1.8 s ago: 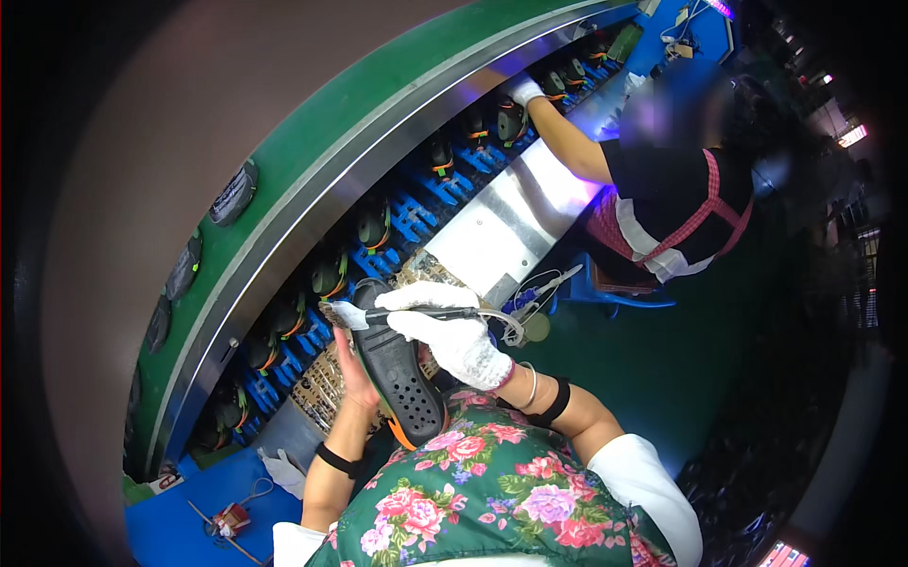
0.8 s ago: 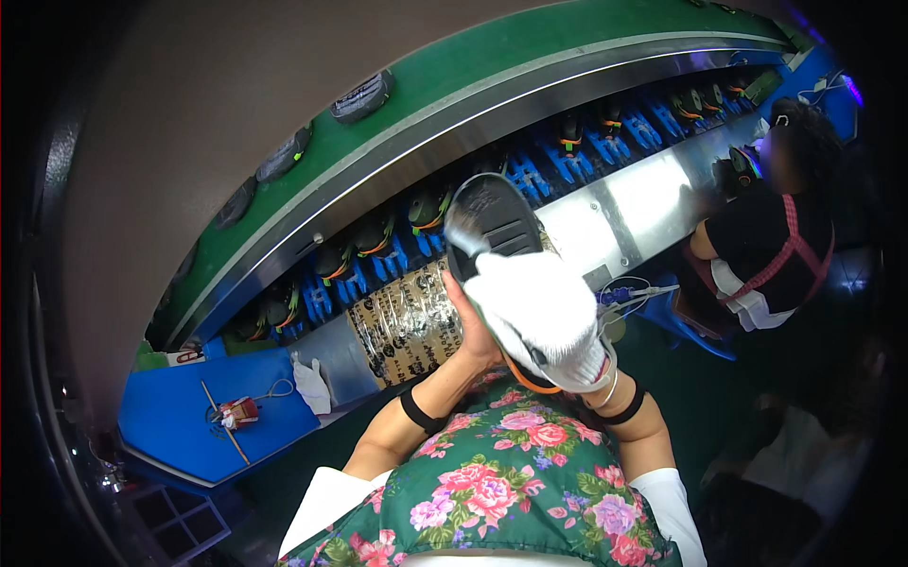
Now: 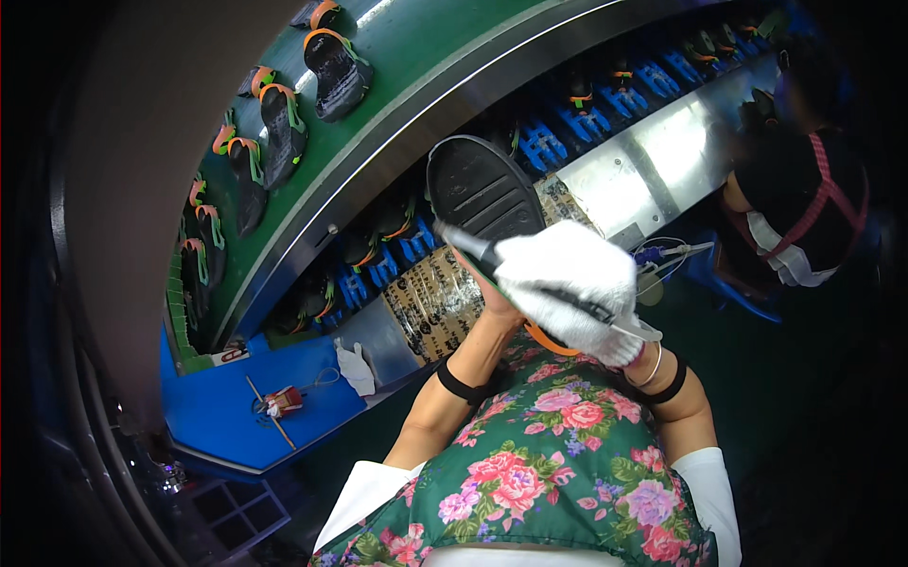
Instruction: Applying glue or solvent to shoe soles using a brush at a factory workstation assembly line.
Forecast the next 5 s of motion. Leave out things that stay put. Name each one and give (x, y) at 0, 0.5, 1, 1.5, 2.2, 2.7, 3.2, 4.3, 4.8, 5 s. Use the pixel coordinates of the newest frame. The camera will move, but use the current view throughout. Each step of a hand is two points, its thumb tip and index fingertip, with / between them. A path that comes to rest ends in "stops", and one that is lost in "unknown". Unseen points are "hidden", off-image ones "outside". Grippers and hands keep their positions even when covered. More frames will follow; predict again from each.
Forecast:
black shoe sole with orange heel trim: (499, 234) (498, 230) (474, 221) (461, 203) (454, 196) (454, 186) (458, 176) (478, 168) (512, 179) (535, 194)
black-handled glue brush with feed tube: (518, 274) (522, 284) (536, 267) (533, 293) (552, 292) (571, 285) (574, 294) (568, 290) (567, 281) (570, 306)
left hand: (445, 262)/(507, 234) (440, 243)/(515, 208) (406, 231)/(514, 223) (390, 220)/(495, 185) (380, 218)/(495, 193) (378, 212)/(496, 181) (375, 205)/(502, 177) (389, 185)/(513, 164) (419, 154)/(543, 155) (458, 151)/(560, 176)
right hand: (520, 288)/(512, 272) (521, 304)/(502, 287) (531, 287)/(520, 273) (530, 308)/(519, 300) (549, 304)/(539, 289) (560, 294)/(558, 283) (562, 304)/(558, 289) (567, 300)/(563, 287) (561, 298)/(551, 286) (569, 323)/(554, 311)

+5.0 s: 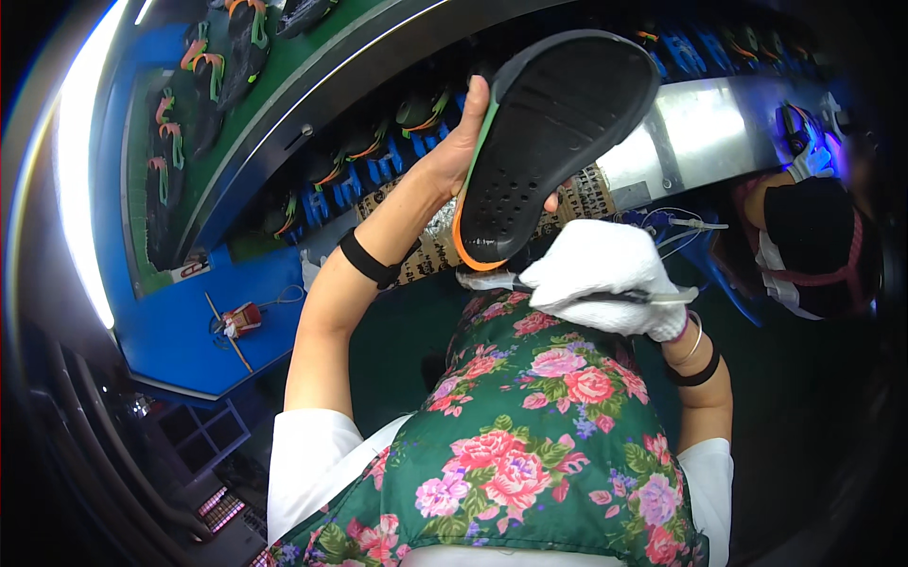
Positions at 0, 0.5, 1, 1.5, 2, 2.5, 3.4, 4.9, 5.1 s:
black shoe sole with orange heel trim: (543, 142) (547, 159) (532, 173) (540, 147) (545, 151) (526, 137) (482, 82) (517, 83) (561, 92)
black-handled glue brush with feed tube: (560, 289) (559, 270) (617, 194) (620, 212) (601, 140) (569, 185) (566, 188) (570, 250) (556, 244)
left hand: (456, 74)/(578, 127) (502, 79)/(566, 130) (530, 175)/(552, 170) (448, 161)/(529, 150) (490, 159)/(572, 154) (477, 157)/(555, 148) (420, 107)/(526, 68) (421, 88)/(546, 82) (464, 84)/(546, 100)
right hand: (555, 306)/(542, 293) (548, 288)/(539, 277) (591, 199)/(588, 182) (601, 215)/(605, 203) (591, 170)/(577, 131) (566, 203)/(547, 173) (557, 206)/(554, 190) (554, 268)/(556, 258) (559, 270)/(540, 261)

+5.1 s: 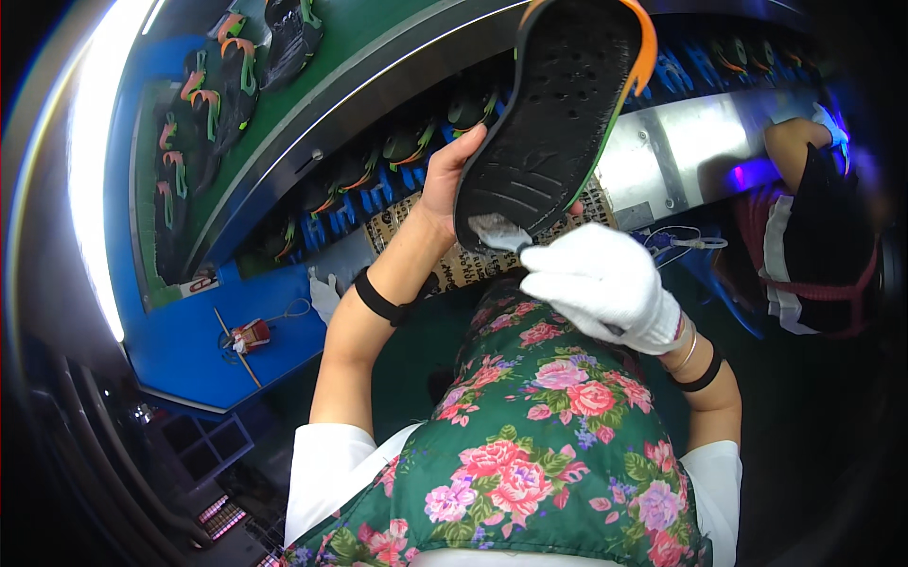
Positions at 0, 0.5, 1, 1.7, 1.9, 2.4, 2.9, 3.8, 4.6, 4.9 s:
black shoe sole with orange heel trim: (556, 120) (573, 132) (542, 115) (519, 140) (512, 116) (342, 12) (350, 7) (317, 4) stops
black shoe sole with orange heel trim: hidden hidden hidden hidden hidden hidden hidden hidden (405, 186) (485, 275)
black-handled glue brush with feed tube: (553, 269) (551, 306) (558, 280) (562, 289) (552, 243) (599, 215) (605, 212) (628, 179) (637, 176) (551, 232)
left hand: (463, 115)/(542, 127) (467, 128)/(531, 137) (468, 110)/(547, 116) (466, 135)/(542, 136) (448, 116)/(528, 115) (280, 28)/outside (315, 41)/(390, 1) unknown
right hand: (557, 293)/(538, 287) (544, 318)/(531, 310) (544, 293)/(539, 278) (546, 294)/(529, 281) (544, 255)/(536, 242) (600, 223)/(600, 204) (602, 216)/(599, 201) (623, 175)/(618, 168) (637, 179)/(634, 160) (550, 245)/(541, 218)

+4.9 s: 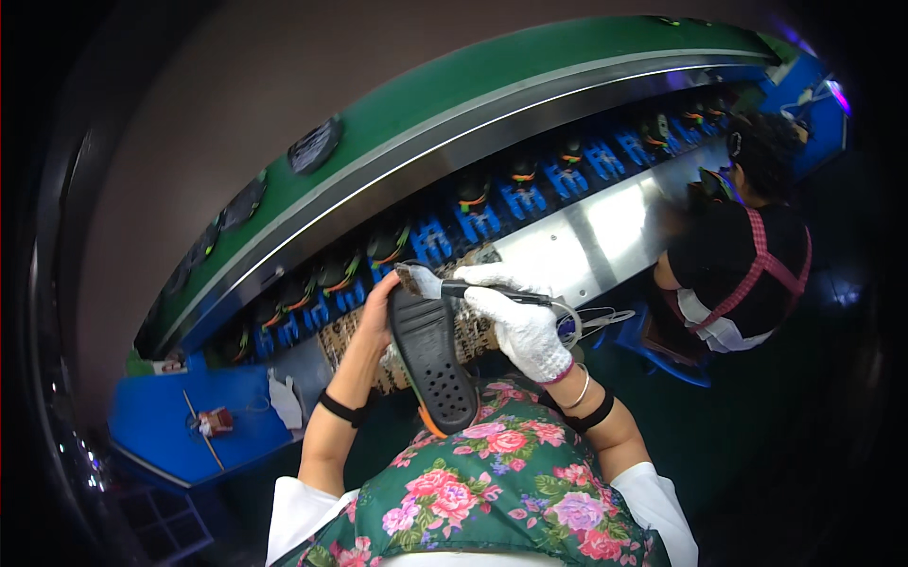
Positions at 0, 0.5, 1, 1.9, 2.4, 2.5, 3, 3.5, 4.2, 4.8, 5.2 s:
black shoe sole with orange heel trim: (430, 354) (421, 317) (432, 301) (436, 276) (434, 279) (435, 277) (423, 268) (419, 253) (420, 241) (427, 231) (433, 223)
black-handled glue brush with feed tube: (472, 289) (451, 289) (445, 255) (449, 300) (474, 291) (470, 297) (481, 317) (481, 332) (504, 328) (521, 324) (523, 325)
left hand: (396, 271)/(415, 271) (369, 305)/(446, 301) (372, 305)/(445, 272) (379, 301)/(440, 264) (387, 293)/(447, 272) (394, 290)/(451, 274) (374, 278)/(462, 264) (360, 264)/(457, 259) (356, 259)/(461, 242) (368, 244)/(470, 247) (367, 237)/(475, 240)
right hand: (473, 298)/(465, 281) (451, 303)/(446, 282) (452, 287)/(437, 254) (446, 319)/(435, 297) (478, 311)/(468, 289) (470, 320)/(457, 297) (479, 332)/(472, 318) (482, 348)/(470, 336) (501, 340)/(497, 327) (517, 335)/(514, 320) (518, 337)/(517, 321)

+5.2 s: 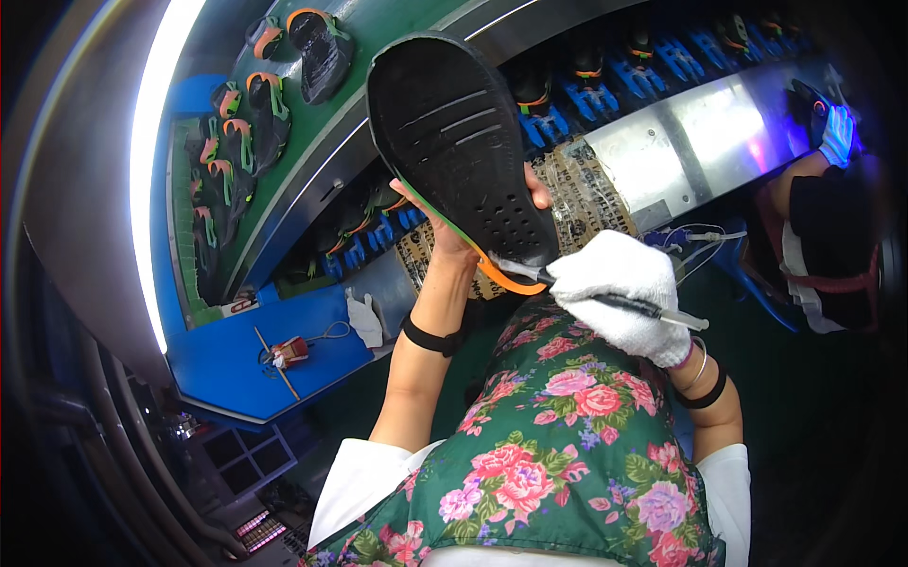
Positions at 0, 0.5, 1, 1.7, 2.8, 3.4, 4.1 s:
black shoe sole with orange heel trim: (460, 159) (466, 153) (473, 145) (528, 151) (563, 186) (542, 184) (567, 179)
black-handled glue brush with feed tube: (575, 286) (571, 288) (583, 275) (579, 280) (620, 202) (609, 221) (585, 192)
left hand: (382, 190)/(518, 173) (384, 183)/(512, 134) (384, 171)/(523, 151) (422, 139)/(566, 143) (539, 179)/(574, 173) (486, 192)/(546, 173) (519, 206)/(588, 187)
right hand: (568, 299)/(566, 284) (562, 302)/(565, 295) (576, 282)/(574, 269) (575, 294)/(567, 281) (611, 212)/(606, 191) (601, 236)/(596, 214) (582, 224)/(557, 197)

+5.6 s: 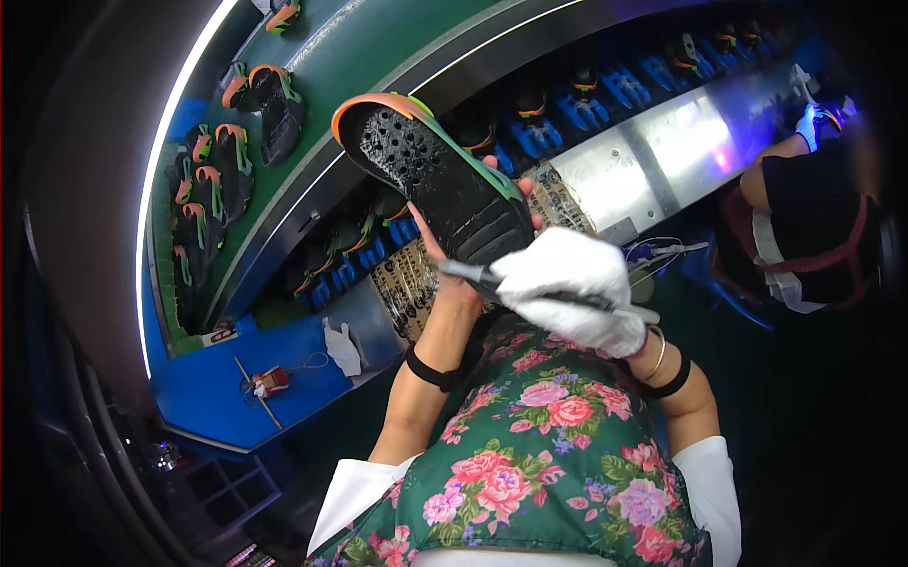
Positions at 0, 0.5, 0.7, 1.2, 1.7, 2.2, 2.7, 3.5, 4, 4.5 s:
black shoe sole with orange heel trim: (443, 189) (436, 187) (446, 184) (478, 167) (494, 153) (553, 171) (547, 170) (502, 175) (431, 143) (366, 48)
black-handled glue brush with feed tube: (525, 288) (527, 284) (535, 297) (527, 300) (526, 304) (551, 317) (547, 311) (537, 300) (617, 251) (600, 255)
left hand: (399, 200)/(487, 156) (392, 200)/(471, 152) (389, 201)/(478, 153) (415, 188)/(508, 154) (427, 171)/(518, 150) (474, 186)/(533, 183) (480, 182)/(530, 176) (460, 184)/(525, 172) (362, 164)/(470, 131) (344, 71)/(385, 29)
right hand: (516, 298)/(512, 289) (521, 309)/(507, 296) (527, 314)/(523, 299) (529, 319)/(504, 310) (523, 320)/(503, 310) (547, 335)/(537, 325) (543, 324)/(538, 317) (535, 313)/(526, 301) (625, 261)/(624, 238) (596, 258)/(594, 243)

